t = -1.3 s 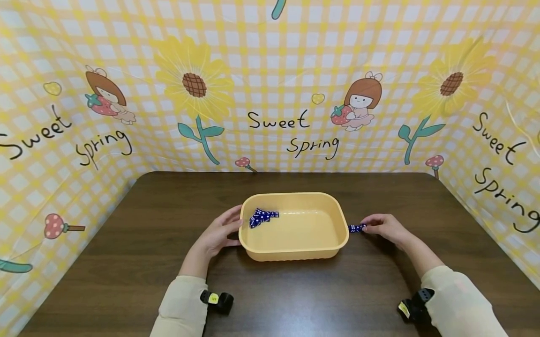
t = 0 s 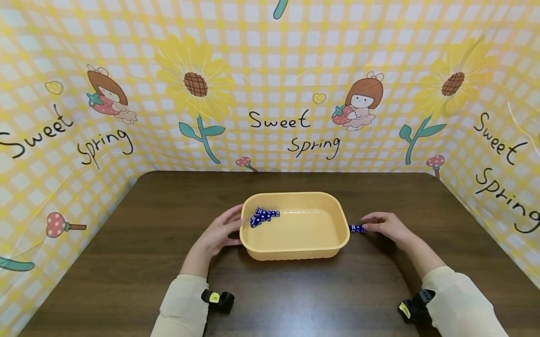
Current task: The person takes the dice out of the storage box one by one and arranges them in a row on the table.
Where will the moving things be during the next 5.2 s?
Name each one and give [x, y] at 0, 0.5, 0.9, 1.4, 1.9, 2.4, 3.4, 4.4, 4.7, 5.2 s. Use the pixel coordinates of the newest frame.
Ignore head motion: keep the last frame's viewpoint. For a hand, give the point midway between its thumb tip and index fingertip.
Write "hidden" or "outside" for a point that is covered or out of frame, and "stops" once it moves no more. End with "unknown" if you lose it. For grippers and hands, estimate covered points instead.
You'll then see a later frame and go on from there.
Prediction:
right hand: [352, 222] [353, 203] [341, 187] [318, 182] [297, 185] [280, 191] [261, 208] [261, 216] [260, 216] [260, 221]

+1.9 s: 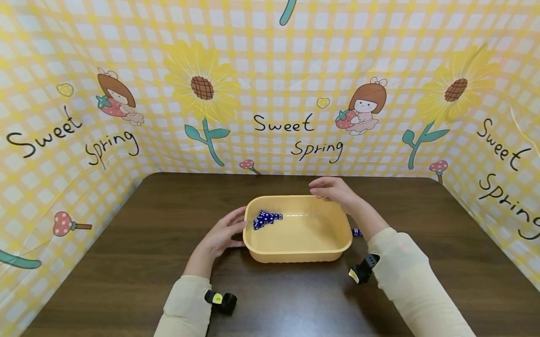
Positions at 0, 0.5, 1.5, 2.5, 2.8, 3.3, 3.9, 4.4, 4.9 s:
blue die with white pips: hidden hidden hidden [273, 219] [273, 219] [272, 225] [272, 227] [272, 221] [283, 207]
right hand: [301, 188] [283, 194] [264, 210] [264, 218] [263, 218] [263, 223] [263, 227] [262, 222] [274, 207]

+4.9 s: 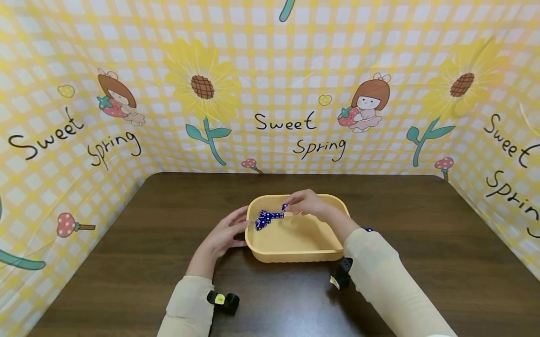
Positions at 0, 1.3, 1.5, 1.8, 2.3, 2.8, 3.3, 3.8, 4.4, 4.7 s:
blue die with white pips: [285, 207] [360, 203] [366, 207] [376, 217] [377, 226] [375, 230] stops
right hand: [276, 207] [351, 201] [357, 205] [367, 216] [367, 224] [366, 228] [364, 230] [365, 228] [365, 208] [358, 195]

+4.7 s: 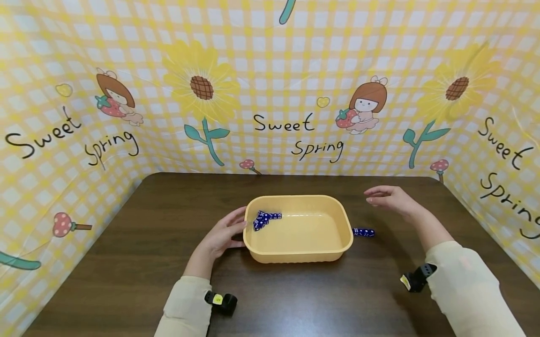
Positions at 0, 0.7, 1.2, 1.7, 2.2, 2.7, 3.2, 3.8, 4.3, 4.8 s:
right hand: [355, 195] [317, 184] [295, 188] [280, 197] [272, 206] [272, 211] [271, 214] [270, 217] [270, 220] [270, 224]

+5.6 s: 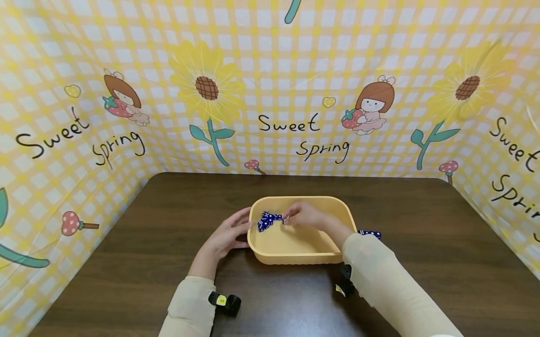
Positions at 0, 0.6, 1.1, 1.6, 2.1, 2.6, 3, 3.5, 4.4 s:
blue die with white pips: [284, 220] [304, 202] [334, 193] [362, 201] [380, 220] [383, 231] [384, 233] stops
right hand: [275, 220] [294, 201] [323, 191] [352, 199] [370, 218] [374, 228] [373, 231] [372, 232] [371, 217]

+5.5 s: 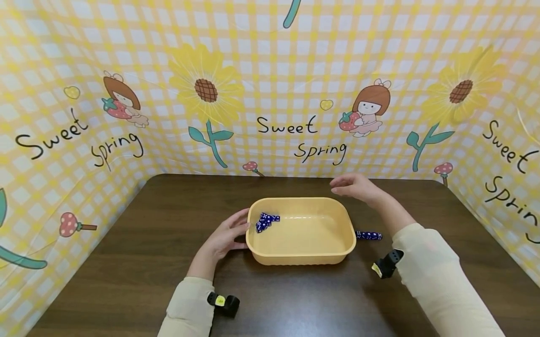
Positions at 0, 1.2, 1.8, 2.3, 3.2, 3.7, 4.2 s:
blue die with white pips: [278, 218] [278, 218] [277, 217] [278, 220] [278, 223] [280, 216] [296, 198]
right hand: [321, 187] [271, 212] [268, 217] [268, 220] [268, 223] [270, 216] [286, 197]

